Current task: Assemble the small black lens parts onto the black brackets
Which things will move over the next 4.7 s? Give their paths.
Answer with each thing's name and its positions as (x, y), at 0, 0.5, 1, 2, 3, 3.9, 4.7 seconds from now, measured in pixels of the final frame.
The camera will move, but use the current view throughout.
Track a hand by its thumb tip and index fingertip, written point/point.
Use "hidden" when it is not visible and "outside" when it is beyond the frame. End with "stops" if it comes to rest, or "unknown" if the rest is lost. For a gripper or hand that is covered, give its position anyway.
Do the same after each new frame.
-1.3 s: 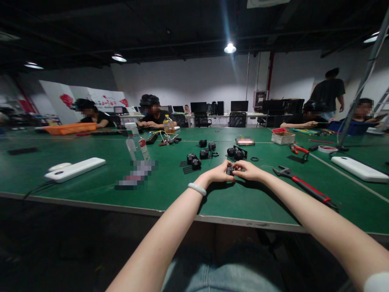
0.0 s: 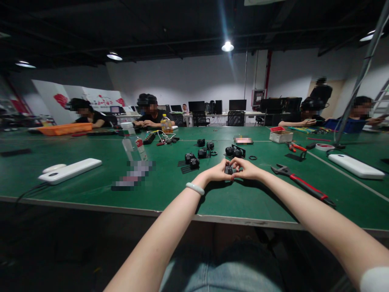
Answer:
black bracket with lens part: (229, 170) (229, 169) (229, 169) (228, 169) (227, 168) (220, 169) (217, 167)
left hand: (234, 179)/(232, 167) (234, 180)/(233, 166) (233, 179)/(232, 166) (233, 179)/(232, 166) (231, 177)/(230, 165) (223, 177)/(223, 165) (219, 174)/(221, 163)
right hand: (235, 177)/(231, 167) (234, 176)/(231, 167) (234, 176)/(231, 167) (234, 176)/(230, 167) (231, 174)/(228, 165) (225, 174)/(223, 167) (222, 171)/(219, 164)

